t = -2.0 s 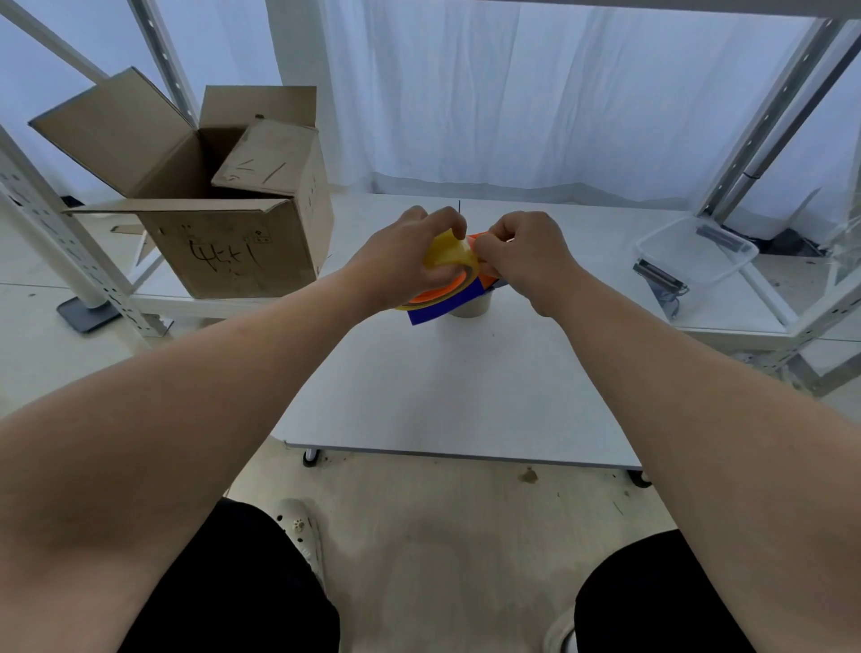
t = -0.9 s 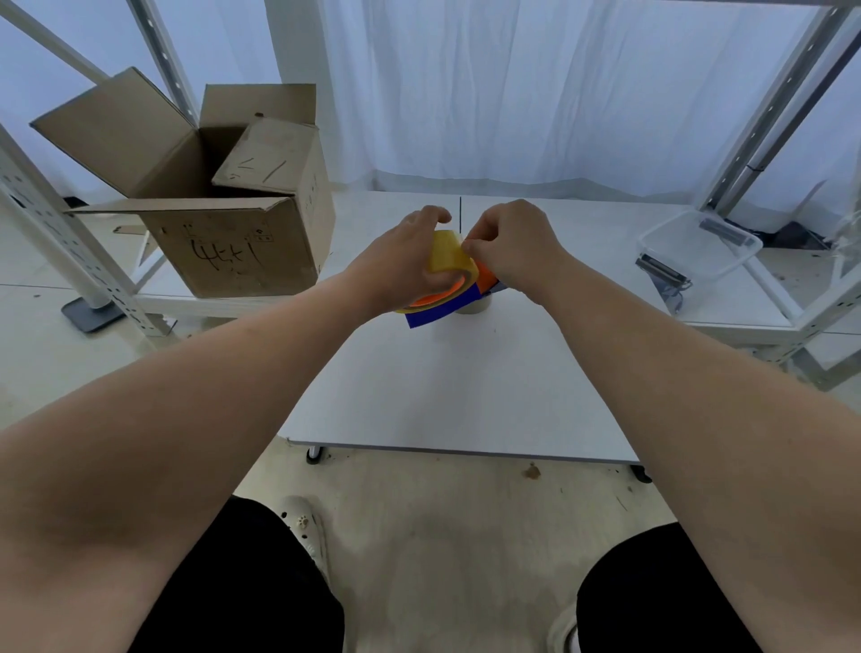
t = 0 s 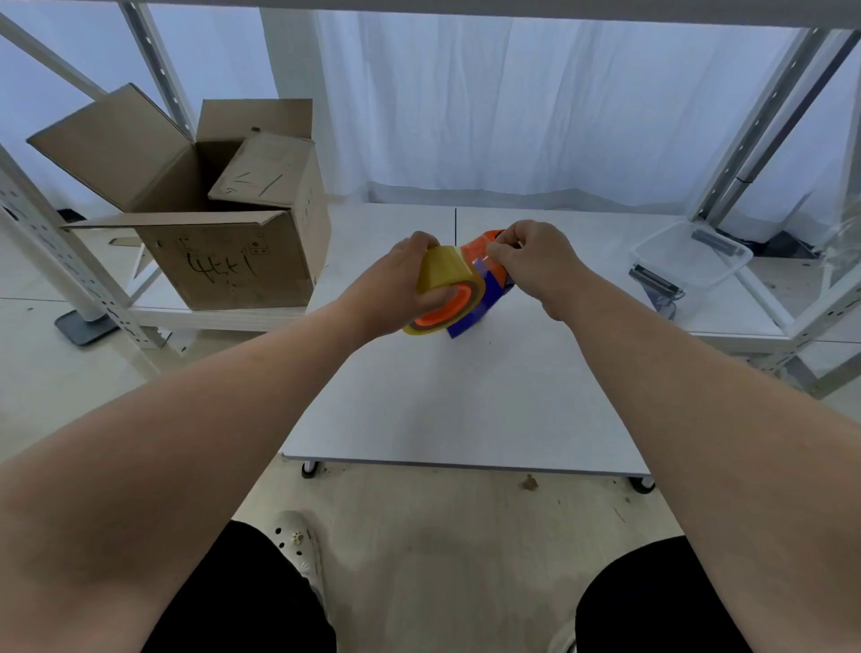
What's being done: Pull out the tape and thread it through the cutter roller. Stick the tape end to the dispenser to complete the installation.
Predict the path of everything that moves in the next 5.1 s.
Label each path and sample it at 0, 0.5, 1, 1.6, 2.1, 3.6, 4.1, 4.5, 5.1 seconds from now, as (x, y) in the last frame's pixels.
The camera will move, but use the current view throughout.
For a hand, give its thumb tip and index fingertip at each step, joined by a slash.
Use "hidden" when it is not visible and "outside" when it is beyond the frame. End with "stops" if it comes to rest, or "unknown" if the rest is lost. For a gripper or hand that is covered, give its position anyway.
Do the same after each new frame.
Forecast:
orange and blue tape dispenser with yellow tape roll: (456, 284) (458, 331) (453, 354) (448, 346) (450, 324) (477, 269) (466, 312) (458, 305) (476, 326)
left hand: (461, 289)/(437, 240) (484, 315)/(460, 275) (457, 320)/(462, 297) (460, 314)/(459, 309) (452, 286)/(449, 288) (449, 205)/(443, 206) (463, 223)/(459, 223) (479, 219)/(471, 222) (472, 225)/(469, 227)
right hand: (491, 242)/(491, 251) (469, 293)/(468, 293) (458, 317)/(458, 316) (453, 309)/(456, 302) (491, 305)/(498, 248) (467, 289)/(490, 229) (465, 333)/(457, 272) (494, 210)/(451, 247) (496, 206)/(454, 255)

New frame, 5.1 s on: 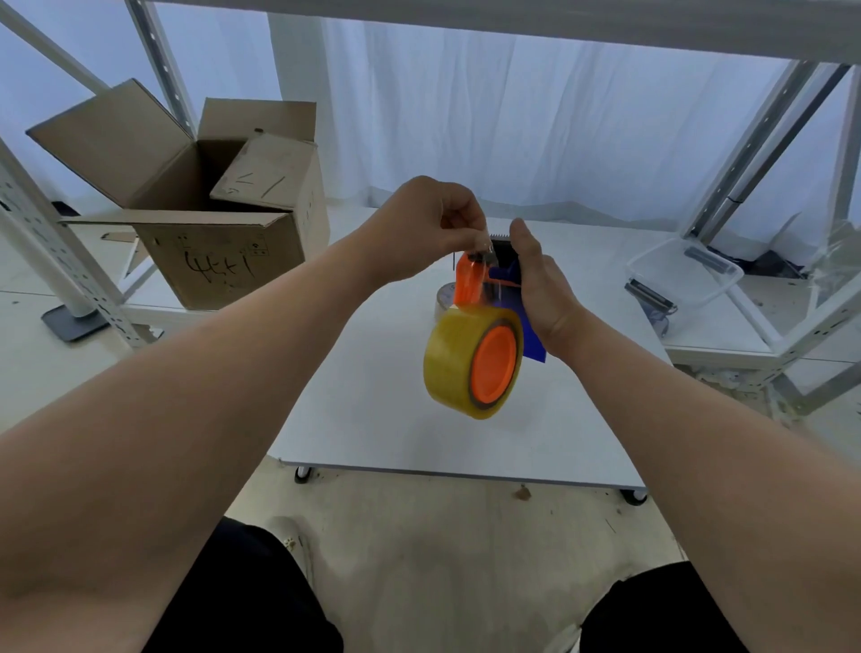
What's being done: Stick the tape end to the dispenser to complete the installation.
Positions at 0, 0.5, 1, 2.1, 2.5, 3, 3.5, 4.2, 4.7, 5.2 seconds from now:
orange and blue tape dispenser with yellow tape roll: (482, 337) (491, 345) (495, 363) (467, 371) (472, 368) (474, 368) (472, 369) (458, 345) (465, 356) (460, 347)
left hand: (481, 237)/(478, 238) (484, 240)/(478, 240) (473, 199)/(465, 204) (475, 246)/(479, 247) (475, 240)/(475, 239) (482, 243)/(470, 227) (486, 252)/(464, 237) (488, 242)/(465, 213) (487, 250)/(461, 218) (469, 235)/(436, 221)
right hand: (506, 219)/(461, 265) (502, 225)/(474, 287) (486, 245)/(455, 304) (502, 237)/(479, 266) (475, 280)/(483, 264) (469, 256)/(486, 247) (490, 253)/(488, 253) (500, 258)/(500, 256) (496, 256)/(507, 252) (498, 242)/(514, 244)

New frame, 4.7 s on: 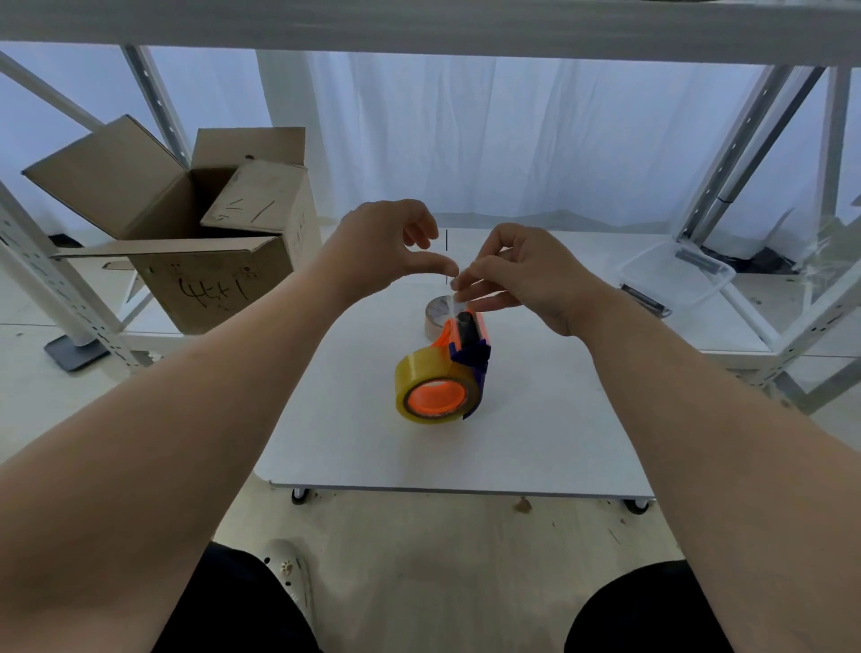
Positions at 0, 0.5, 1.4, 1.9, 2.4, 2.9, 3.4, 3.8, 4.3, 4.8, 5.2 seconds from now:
orange and blue tape dispenser with yellow tape roll: (445, 372) (441, 363) (465, 363) (464, 370) (473, 370) (471, 373) (462, 370) (465, 373) (466, 383) (461, 374) (452, 368)
left hand: (461, 267)/(436, 236) (444, 252)/(413, 239) (490, 375)/(458, 325) (488, 380)/(457, 334) (494, 370)/(472, 324) (483, 375)/(473, 329) (501, 335)/(460, 309) (502, 346)/(464, 306) (499, 357)/(469, 321) (479, 352)/(449, 323) (479, 343)/(451, 310)
right hand: (470, 272)/(480, 268) (472, 258)/(487, 260) (498, 243)/(493, 244) (517, 250)/(511, 246) (572, 286)/(552, 289) (538, 261)/(528, 257) (491, 249)/(483, 249) (522, 250)/(517, 246) (524, 256)/(514, 251) (517, 288)/(521, 281) (516, 306)/(506, 288)

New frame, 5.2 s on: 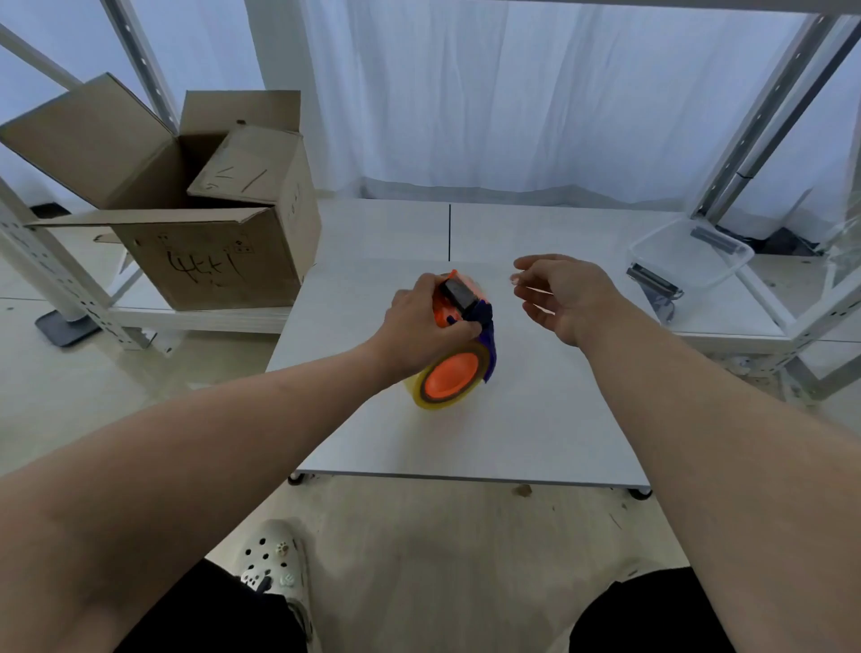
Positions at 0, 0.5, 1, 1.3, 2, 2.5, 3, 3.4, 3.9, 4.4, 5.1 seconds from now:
orange and blue tape dispenser with yellow tape roll: (453, 350) (443, 347) (443, 346) (439, 344) (444, 341) (436, 342) (434, 343) (429, 336) (429, 325) (458, 322) (548, 299)
left hand: (483, 324)/(454, 288) (472, 322)/(452, 273) (476, 317)/(443, 282) (466, 316)/(437, 276) (423, 334)/(432, 292) (406, 337)/(421, 303) (396, 341)/(412, 306) (399, 321)/(410, 295) (401, 299)/(413, 283) (433, 277)/(440, 259) (495, 258)/(473, 246)
right hand: (523, 285)/(513, 265) (515, 262)/(507, 248) (476, 215)/(475, 183) (481, 221)/(491, 179) (449, 310)/(449, 294) (427, 313)/(450, 306) (461, 312)/(468, 308) (448, 342)/(428, 301) (446, 315)/(429, 280) (460, 314)/(456, 274) (559, 292)/(575, 273)

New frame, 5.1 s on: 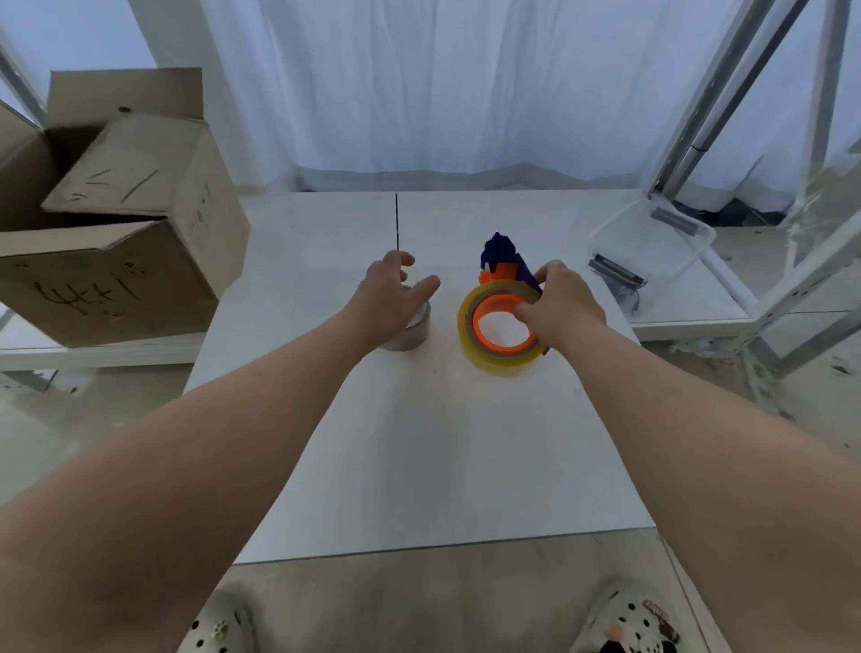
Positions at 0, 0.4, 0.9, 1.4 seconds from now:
orange and blue tape dispenser with yellow tape roll: (503, 312) (485, 321) stops
left hand: (437, 273)/(411, 257) (420, 294)/(403, 270) (426, 295)/(409, 271) (424, 281)/(406, 256)
right hand: (516, 304)/(532, 280) (505, 308)/(511, 292) (493, 312)/(508, 291) (493, 319)/(522, 291)

